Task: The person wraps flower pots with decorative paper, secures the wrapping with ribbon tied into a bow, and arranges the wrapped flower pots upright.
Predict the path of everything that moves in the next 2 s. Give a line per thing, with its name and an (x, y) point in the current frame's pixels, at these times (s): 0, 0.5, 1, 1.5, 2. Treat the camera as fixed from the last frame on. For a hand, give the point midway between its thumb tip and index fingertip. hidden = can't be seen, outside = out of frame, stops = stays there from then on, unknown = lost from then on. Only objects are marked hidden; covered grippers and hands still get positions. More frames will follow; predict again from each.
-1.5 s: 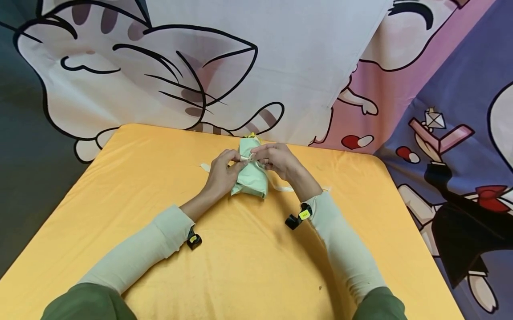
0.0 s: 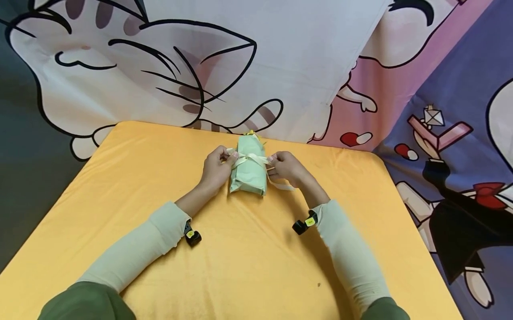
flower pot wrapped in green paper: (249, 166) (249, 166) (250, 165) (249, 156) hidden
left hand: (233, 156) (235, 155) (242, 168) (244, 153) unknown
right hand: (267, 161) (266, 162) (259, 167) (257, 153) unknown

